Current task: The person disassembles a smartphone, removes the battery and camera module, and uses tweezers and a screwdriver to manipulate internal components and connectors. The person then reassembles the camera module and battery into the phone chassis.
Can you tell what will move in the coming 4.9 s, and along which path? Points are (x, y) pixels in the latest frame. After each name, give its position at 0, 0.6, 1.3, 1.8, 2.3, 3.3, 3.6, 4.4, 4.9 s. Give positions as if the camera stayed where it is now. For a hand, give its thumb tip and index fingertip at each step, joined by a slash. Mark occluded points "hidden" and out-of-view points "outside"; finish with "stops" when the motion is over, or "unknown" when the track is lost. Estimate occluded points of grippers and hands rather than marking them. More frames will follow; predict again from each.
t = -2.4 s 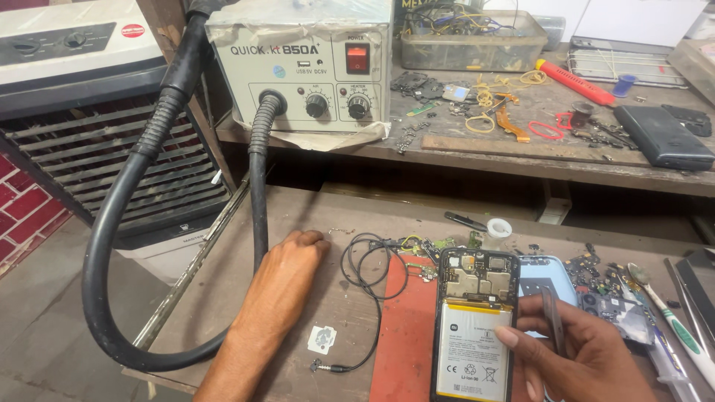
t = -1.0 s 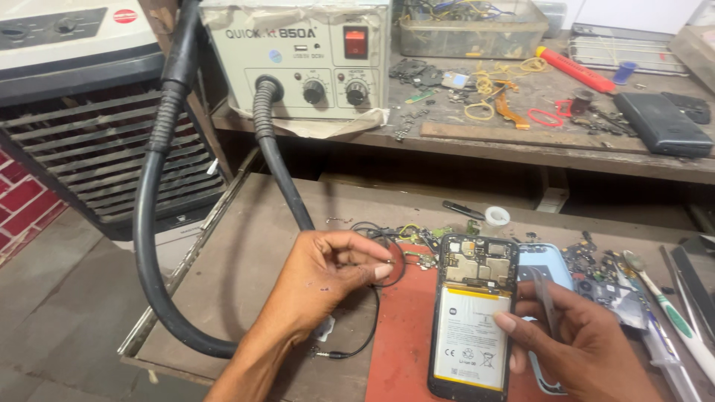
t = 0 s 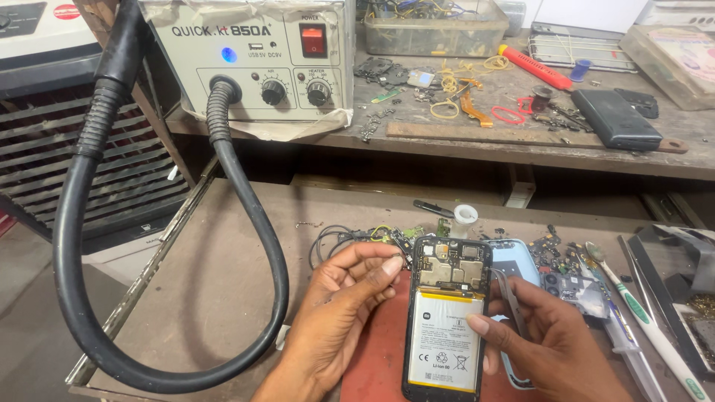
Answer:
opened smartphone with white battery: (447, 320) (451, 323) (453, 324) (459, 327) (463, 325) (466, 325) (466, 322) (488, 317) (486, 321)
curved metal tweezers: (512, 304) (519, 309) (519, 306) (525, 309) (527, 309) (527, 308) (527, 304) (564, 297) (562, 302)
small square camera module: (403, 257) (414, 260) (430, 252) (445, 250) (451, 248) (460, 249) (463, 247) (490, 242) (490, 242)
tiny white phone component: hidden hidden hidden hidden hidden hidden hidden (426, 349) (436, 311)
left hand: (394, 265)/(398, 253) (399, 276)/(405, 256) (415, 271)/(423, 247) (426, 265)/(430, 249) (437, 264)/(435, 241) (438, 268)/(446, 247) (442, 262)/(445, 239) (412, 355)/(417, 339) (425, 320)/(424, 315)
right hand: (476, 327)/(478, 297) (481, 330)/(478, 295) (483, 329)/(480, 297) (489, 334)/(483, 301) (490, 332)/(484, 300) (490, 334)/(485, 299) (491, 329)/(488, 299) (521, 318)/(522, 289) (518, 323)/(522, 291)

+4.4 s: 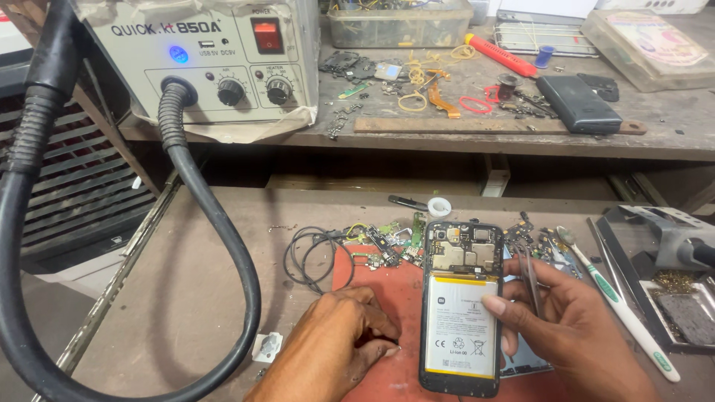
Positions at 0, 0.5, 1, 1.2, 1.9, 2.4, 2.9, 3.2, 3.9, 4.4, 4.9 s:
opened smartphone with white battery: (461, 308) (458, 312) (453, 316) (453, 317) (448, 318) (449, 319) (448, 319) (448, 320) (447, 318) (446, 319) (418, 332)
curved metal tweezers: (532, 283) (531, 288) (523, 288) (525, 289) (522, 294) (519, 294) (518, 295) (517, 294) (513, 296) (508, 291) (475, 305)
tiny white phone component: (398, 347) (405, 308) (407, 282) (418, 281) (412, 265) (411, 267) (422, 265) (427, 264) (429, 262) hidden hidden
left hand: (384, 355)/(389, 338) (394, 318)/(393, 314) (403, 294)/(404, 276) (405, 294)/(409, 273) (403, 276)/(411, 258) (407, 282)/(409, 258) (408, 277)/(416, 256) (415, 276)/(423, 257) (419, 274)/(427, 255) (406, 263)/(404, 249) (388, 292)/(383, 258)
right hand: (492, 307)/(492, 278) (490, 312)/(493, 280) (485, 320)/(487, 286) (483, 319)/(487, 287) (481, 319)/(485, 285) (479, 320)/(482, 287) (479, 320)/(480, 288) (478, 321)/(480, 289) (476, 320)/(481, 287) (474, 319)/(477, 288) (445, 324)/(439, 288)

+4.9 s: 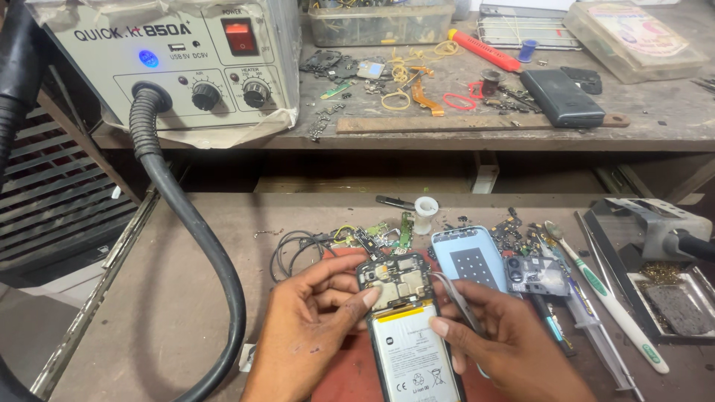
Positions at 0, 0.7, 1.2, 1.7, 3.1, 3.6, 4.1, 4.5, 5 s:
opened smartphone with white battery: (408, 335) (386, 346) (393, 351) (402, 350) (404, 346) (395, 336) stops
curved metal tweezers: (463, 306) (445, 337) (445, 344) (451, 341) (454, 317) (457, 295) stops
thin black coiled cable: (299, 257) (299, 257) (299, 257) (299, 257) (299, 257) (284, 270) (265, 239) (253, 239) (249, 249)
left hand: (374, 297)/(369, 263) (335, 303)/(335, 293) (342, 307)/(346, 292) (341, 321)/(355, 294) (341, 314)/(349, 295) (280, 288)/(275, 254) (302, 302)/(323, 245) (285, 277)/(291, 235) (280, 287)/(287, 207)
right hand: (434, 327)/(427, 290) (415, 356)/(419, 322) (414, 363)/(427, 324) (426, 356)/(440, 330) (437, 316)/(436, 303) (453, 309)/(451, 284) (456, 312)/(467, 287) stops

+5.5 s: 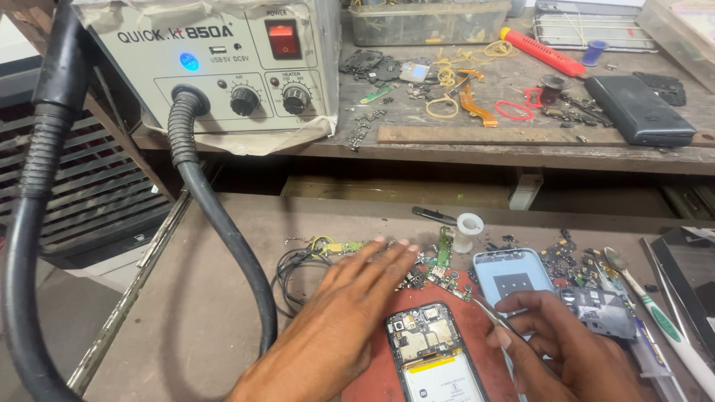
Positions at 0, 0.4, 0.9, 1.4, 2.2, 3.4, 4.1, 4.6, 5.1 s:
curved metal tweezers: (500, 322) (502, 317) (498, 316) (492, 324) (496, 298) (426, 263) (423, 262) (407, 259) (400, 255)
bunch of scrap circuit boards: (385, 255) (399, 263) (389, 259) (389, 249) (394, 252) (384, 249) (382, 244) (369, 239) (361, 237)
left hand: (368, 326)/(408, 251) (377, 301)/(388, 239) (356, 295)/(364, 268) (357, 294)/(379, 255) (382, 294)/(389, 259) (378, 296)/(385, 267) stops
right hand: (498, 340)/(511, 312) (509, 337)/(512, 312) (509, 343)/(499, 322) (499, 345)/(489, 326) (490, 307)/(488, 281) (448, 265)/(432, 246) (445, 270)/(431, 250) (426, 260)/(413, 243) (407, 256)/(400, 250)

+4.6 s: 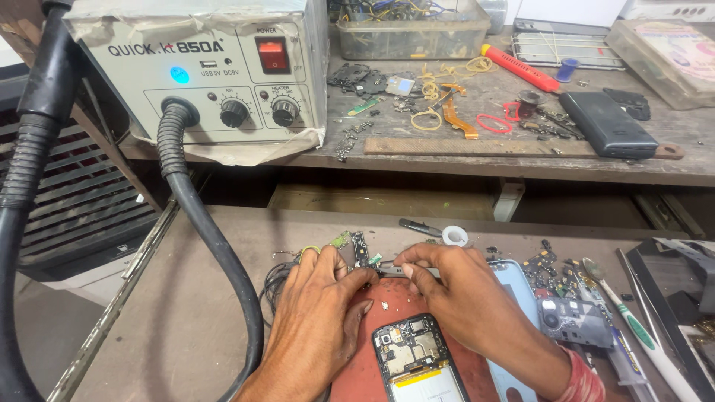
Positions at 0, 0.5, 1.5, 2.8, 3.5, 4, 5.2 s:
curved metal tweezers: (397, 270) (389, 266) (472, 268) (587, 298) (661, 325) (686, 335) (565, 269)
light blue phone back cover: (516, 299) (516, 299) (516, 299) (516, 299) (516, 299) (551, 353) (461, 336)
bunch of scrap circuit boards: (359, 250) (351, 248) (338, 247) (336, 255) (337, 264) stops
left hand: (367, 308)/(376, 275) (369, 308)/(375, 275) (344, 294)/(345, 265) (350, 295)/(347, 287) (440, 348)/(456, 330) (488, 382)/(471, 369) (383, 365)/(398, 337)
right hand: (415, 271)/(402, 254) (396, 267)/(389, 261) (480, 278)/(475, 253) (625, 330)/(632, 291) (707, 365)/(697, 330) (701, 363)/(673, 332) (568, 358)/(565, 281)

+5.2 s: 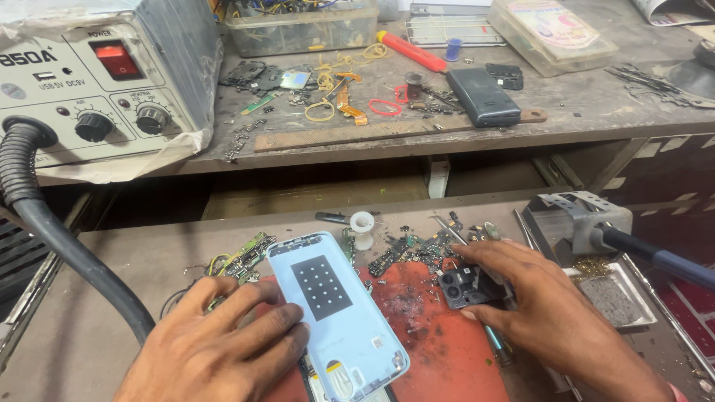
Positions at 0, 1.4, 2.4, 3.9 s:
curved metal tweezers: (456, 236) (531, 280) (526, 256) (403, 253)
light blue phone back cover: (336, 316) (310, 298) (451, 328) (442, 353)
black camera lens cover plate: (474, 286) (563, 335) (533, 314) (364, 291)
left hand: (275, 359)/(289, 328) (246, 353)/(272, 318) (403, 373)/(404, 358) (321, 354)/(324, 274)
right hand: (465, 316)/(458, 246) (554, 362)/(552, 295) (523, 336)/(541, 278) (401, 301)/(401, 257)

